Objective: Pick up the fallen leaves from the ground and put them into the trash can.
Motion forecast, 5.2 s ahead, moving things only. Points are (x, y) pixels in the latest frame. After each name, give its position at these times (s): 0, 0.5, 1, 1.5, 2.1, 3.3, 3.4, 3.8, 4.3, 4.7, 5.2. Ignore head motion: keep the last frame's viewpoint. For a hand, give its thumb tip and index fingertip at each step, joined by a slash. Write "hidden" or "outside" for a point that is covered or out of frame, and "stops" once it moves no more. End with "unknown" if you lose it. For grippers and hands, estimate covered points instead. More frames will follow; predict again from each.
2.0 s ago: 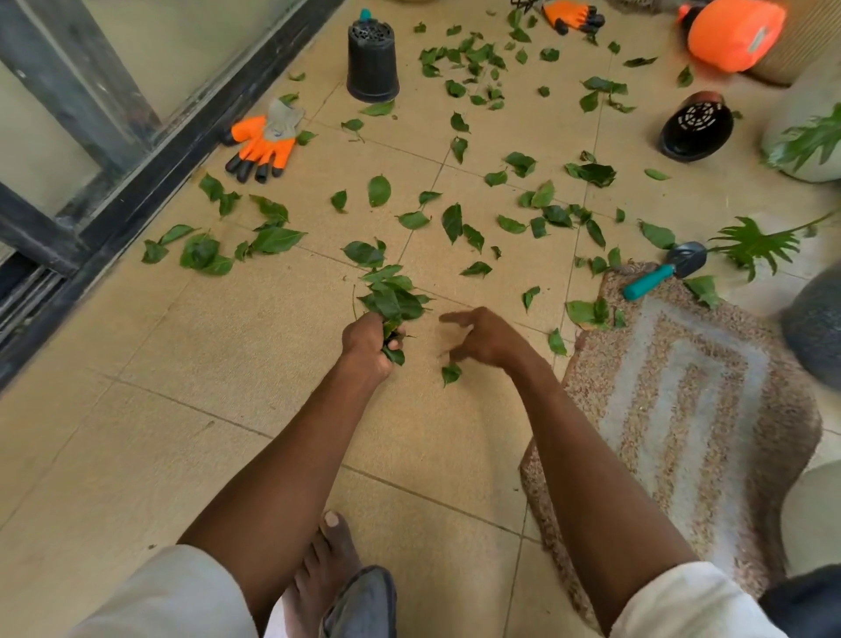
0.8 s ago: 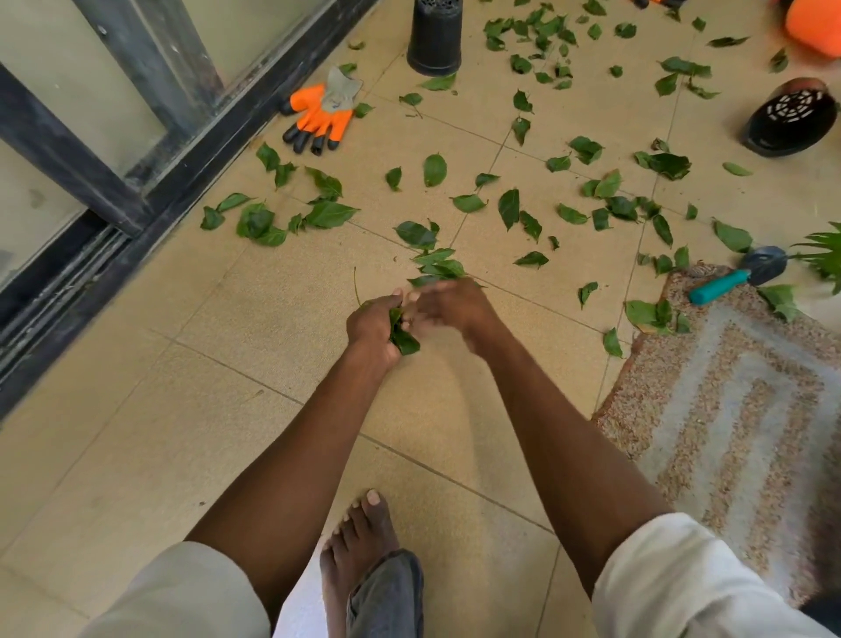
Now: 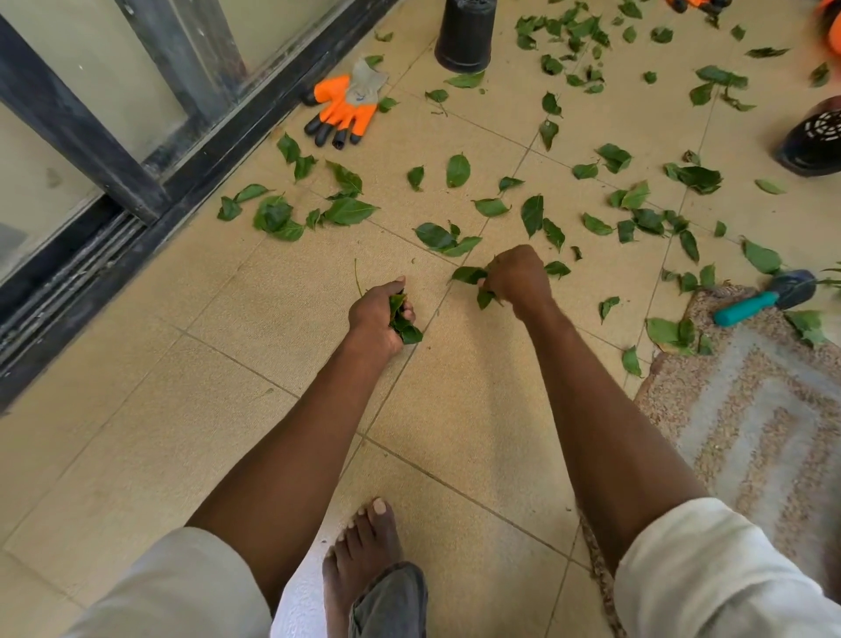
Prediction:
bunch of green leaves: (402, 320) (405, 320) (397, 313) (387, 312) (389, 309) (519, 324) (524, 325) (546, 329) (576, 328) (585, 332) (588, 336)
small cluster of green leaves: (474, 280) (457, 296) (451, 261) (434, 258) hidden hidden hidden hidden hidden hidden hidden
dark green leaf: (435, 235) (435, 235) (435, 235) (419, 239) (398, 267) hidden hidden hidden hidden hidden hidden
light green leaf: (666, 333) (666, 333) (666, 333) (666, 333) (666, 333) (666, 333) (666, 333) (666, 333) (666, 333) (646, 334) hidden
left hand: (409, 287)/(408, 290) (413, 285)/(410, 289) (403, 279)/(403, 280) (390, 276)/(389, 278) (382, 256)/(398, 278) (539, 307)/(536, 307) (546, 308)/(540, 308) (568, 314)/(564, 313) (600, 322)/(593, 322) (608, 324)/(599, 326) (612, 328)/(605, 329)
right hand: (493, 271)/(494, 268) (488, 299)/(472, 294) (475, 263)/(469, 258) (440, 243)/(442, 237) (399, 289)/(407, 278) (571, 305)/(559, 304) (589, 299)/(577, 300) (609, 330)/(598, 313) (642, 353)/(629, 349) (661, 346)/(653, 340) (715, 349)/(719, 344)

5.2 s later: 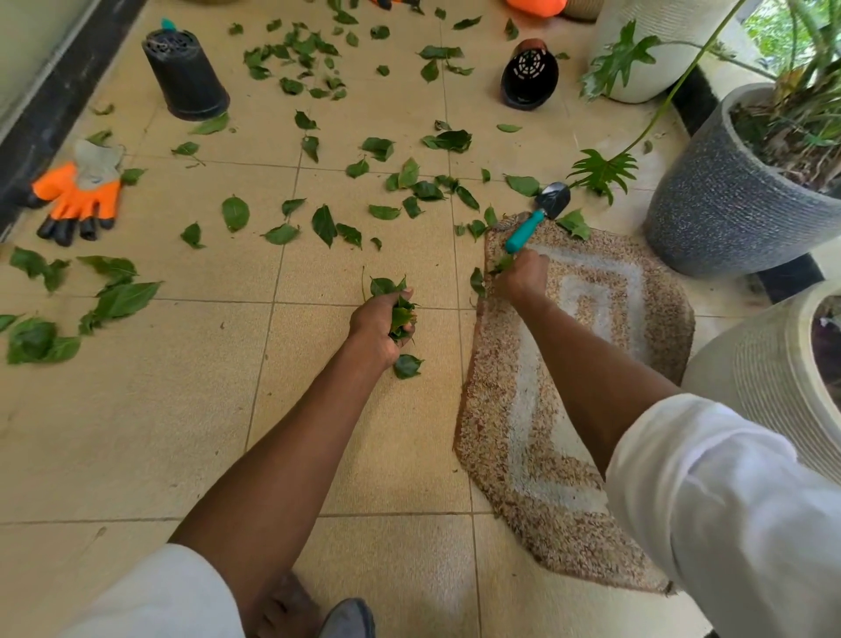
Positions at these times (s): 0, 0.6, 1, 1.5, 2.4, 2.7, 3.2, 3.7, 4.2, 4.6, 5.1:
bunch of green leaves: (399, 313) (396, 314) (380, 312) (321, 330) (140, 378) (74, 381) (48, 379) (21, 383) (14, 398) (3, 409) outside
large green leaf: (127, 300) (127, 300) (127, 300) (127, 300) (127, 300) (108, 310) (125, 318) hidden hidden hidden hidden
folded green leaf: (110, 267) (110, 267) (110, 267) (110, 267) (110, 267) (110, 267) (110, 267) (92, 276) hidden hidden hidden
left hand: (415, 297)/(410, 300) (409, 298)/(407, 300) (385, 294)/(384, 294) (331, 309)/(328, 312) (145, 358)/(126, 355) (79, 360)/(54, 358) (51, 357)/(31, 355) (19, 363)/(0, 361) (18, 378)/outside (2, 391)/outside outside
right hand: (510, 275)/(514, 268) (469, 288)/(466, 290) (444, 304)/(440, 285) (402, 350)/(408, 348) (151, 357)/(159, 337) (123, 317)/(103, 308) (132, 309)/(126, 304) (97, 284)/(108, 290) (96, 310)/(95, 310) (96, 338)/(79, 333) (52, 349)/(46, 351)

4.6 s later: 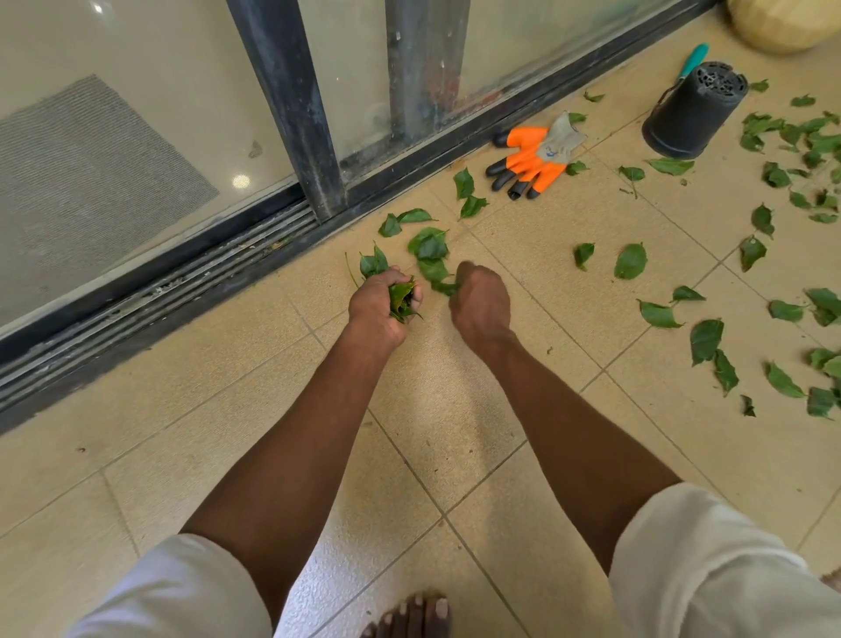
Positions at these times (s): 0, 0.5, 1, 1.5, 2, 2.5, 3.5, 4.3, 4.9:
bunch of green leaves: (401, 296) (369, 303) (362, 291) (357, 298) (370, 285) (385, 276) (387, 280) (381, 290) (374, 305)
round green leaves: (430, 247) (422, 256) (408, 244) hidden hidden hidden hidden hidden hidden
slender green leaf: (415, 216) (415, 216) (415, 216) (415, 216) (390, 237) hidden hidden hidden hidden
small dark leaf: (389, 225) (389, 225) (389, 225) (393, 249) hidden hidden hidden hidden hidden
pair of green leaves: (468, 193) (468, 193) (468, 193) (468, 193) (468, 193) (468, 193) (447, 219) (447, 208) (418, 249)
left hand: (411, 284)/(402, 274) (379, 292)/(368, 283) (369, 278)/(359, 269) (361, 285)/(351, 277) (377, 270)/(366, 260) (393, 258)/(384, 249) (398, 262)/(387, 253) (391, 274)/(380, 265) (380, 290)/(368, 281)
right hand: (475, 289)/(467, 274) (438, 266)/(429, 260) (422, 243)/(406, 218) (405, 248)/(403, 241) (412, 245)/(403, 235) (473, 213)/(471, 208) (469, 218)/(463, 205) (460, 222)/(453, 201) (433, 264)/(423, 265)

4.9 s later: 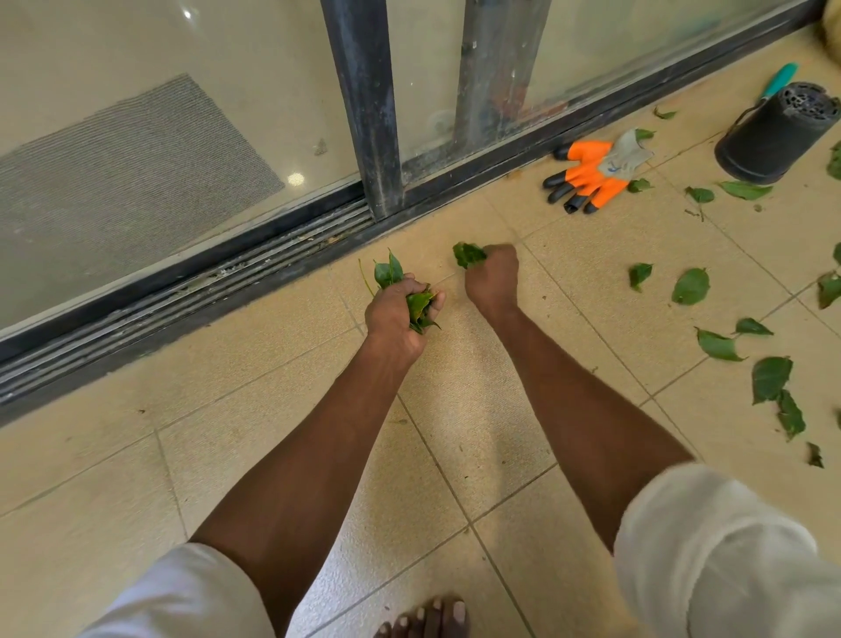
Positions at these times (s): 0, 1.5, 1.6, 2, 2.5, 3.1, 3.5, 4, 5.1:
bunch of green leaves: (419, 305) hidden outside outside outside outside hidden hidden hidden
right hand: (483, 270)/(473, 270) outside outside outside outside (168, 361)/(166, 368) (260, 366)/(259, 379) (401, 318)/(395, 319) outside

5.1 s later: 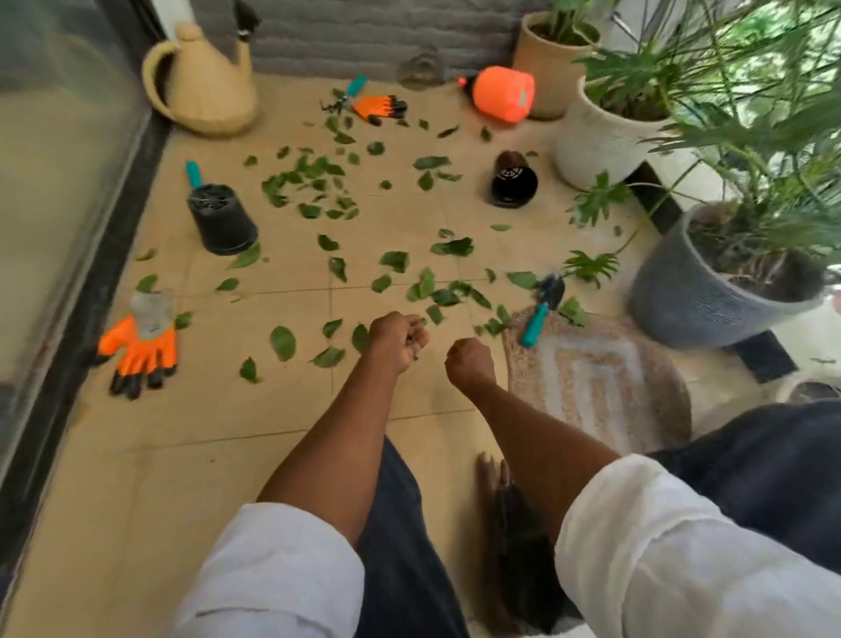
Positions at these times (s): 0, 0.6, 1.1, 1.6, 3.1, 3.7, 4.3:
handful of green leaves: hidden hidden (471, 284) (520, 305) (509, 294) (493, 289) (480, 288)
left hand: (408, 335)/(424, 323) (477, 263)/(492, 254) (472, 276)/(481, 276) (530, 300)/(542, 302) (510, 275)/(534, 280) (490, 285)/(499, 280) (478, 283)/(491, 280)
right hand: (455, 359)/(450, 361) (494, 327)/(506, 302) (507, 323)/(505, 320) (527, 302)/(531, 308) (512, 282)/(513, 278) (523, 293)/(524, 283) (564, 276)/(562, 272)

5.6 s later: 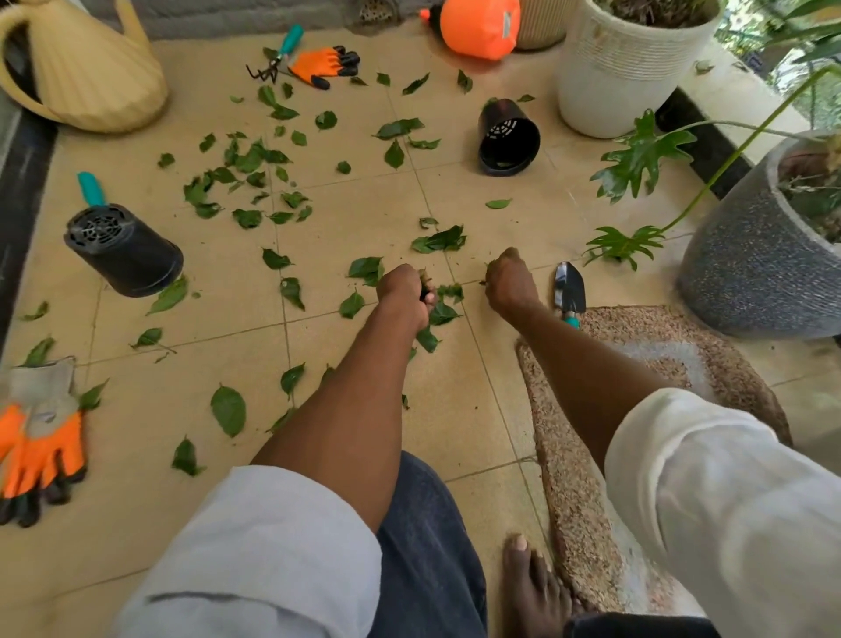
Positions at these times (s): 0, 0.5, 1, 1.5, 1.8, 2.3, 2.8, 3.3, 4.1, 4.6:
handful of green leaves: (424, 289) (384, 288) (390, 285) (382, 283) (378, 282) (369, 279) (360, 282) (344, 290) (314, 295) (293, 298)
clump of dark leaves: (443, 313) (443, 313) (443, 313) (443, 313) (438, 332) (448, 357) (415, 364) (385, 360) (392, 415) (352, 417)
left hand: (417, 285)/(426, 279) (381, 285)/(389, 278) (385, 282)/(393, 277) (377, 283)/(385, 276) (374, 284)/(381, 277) (363, 281)/(371, 274) (352, 283)/(361, 278) (337, 287)/(345, 283) (304, 293)/(312, 287) (281, 295)/(288, 291)
right hand: (496, 280)/(492, 277) (506, 297)/(507, 293) (446, 302)/(439, 306) (449, 314)/(439, 290) (454, 324)/(449, 324) (463, 351)/(458, 339) (426, 361)/(420, 362) (400, 350)/(391, 344) (411, 407)/(406, 393) (372, 405)/(374, 395)

